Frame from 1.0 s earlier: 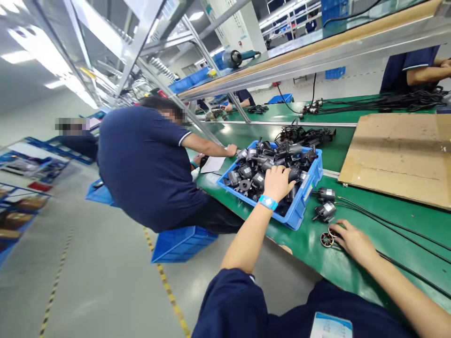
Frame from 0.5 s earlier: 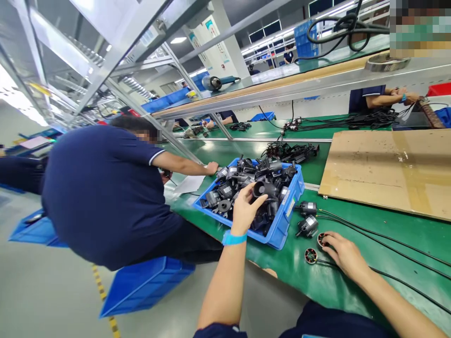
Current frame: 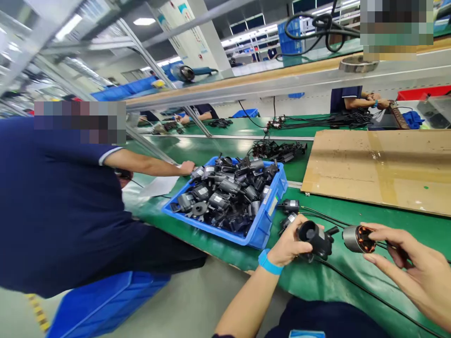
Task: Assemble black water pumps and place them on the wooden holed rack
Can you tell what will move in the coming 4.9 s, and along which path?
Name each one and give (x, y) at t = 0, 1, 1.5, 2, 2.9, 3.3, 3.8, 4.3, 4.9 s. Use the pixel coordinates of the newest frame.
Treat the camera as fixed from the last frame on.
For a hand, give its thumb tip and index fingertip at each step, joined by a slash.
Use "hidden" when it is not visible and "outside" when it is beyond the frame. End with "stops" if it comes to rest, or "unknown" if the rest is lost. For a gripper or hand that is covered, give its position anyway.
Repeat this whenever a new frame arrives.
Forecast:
black pump housing: (315, 240) (332, 250) (330, 242) (296, 240) stops
black pump housing: hidden hidden hidden hidden (194, 210) (274, 259) (319, 293) (317, 292) (315, 278)
copper-wound stator with cable: (357, 238) (333, 250) hidden hidden hidden hidden hidden hidden hidden
copper-wound stator with cable: hidden hidden (294, 254) (297, 265) (296, 262) (313, 259) (334, 295) (332, 294) (323, 278)
left hand: (309, 250)/(311, 229) (339, 277)/(340, 240) (312, 259)/(302, 238) (305, 277)/(300, 257) (192, 216)/(184, 221) (282, 267)/(260, 251) (338, 334)/(319, 260) (339, 331)/(321, 268) (323, 300)/(318, 259)
right hand: (372, 261)/(368, 240) (341, 259)/(330, 248) (335, 241)/(336, 229) (303, 229)/(307, 232) (300, 268)/(296, 261) (316, 274)/(317, 251) (347, 312)/(331, 281) (340, 317)/(330, 290) (322, 289)/(316, 269)

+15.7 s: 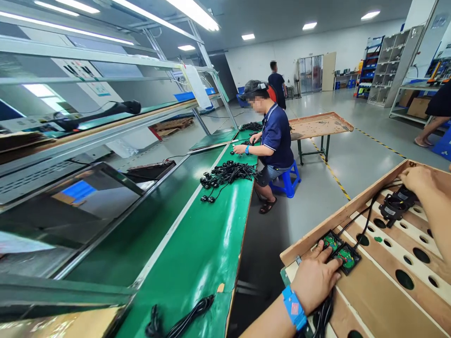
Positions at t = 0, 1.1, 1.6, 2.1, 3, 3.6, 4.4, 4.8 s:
left hand: (341, 280)/(341, 264) (344, 269)/(343, 260) outside/(344, 306) unknown
right hand: (397, 164)/(405, 174) outside (354, 299)/(356, 266) outside outside outside outside outside

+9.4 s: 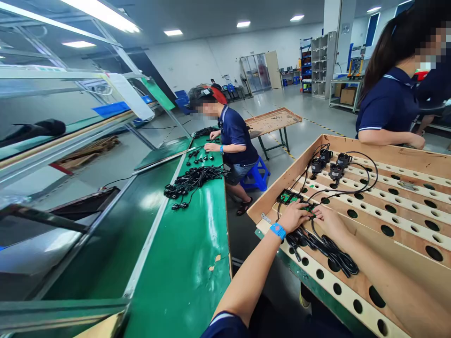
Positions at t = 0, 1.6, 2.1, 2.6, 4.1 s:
left hand: (309, 219)/(314, 216) (309, 224)/(309, 222) (309, 224)/(310, 222) (309, 223)/(310, 223) (299, 210)/(301, 208)
right hand: (315, 219)/(312, 215) (332, 148)/(336, 144) unknown

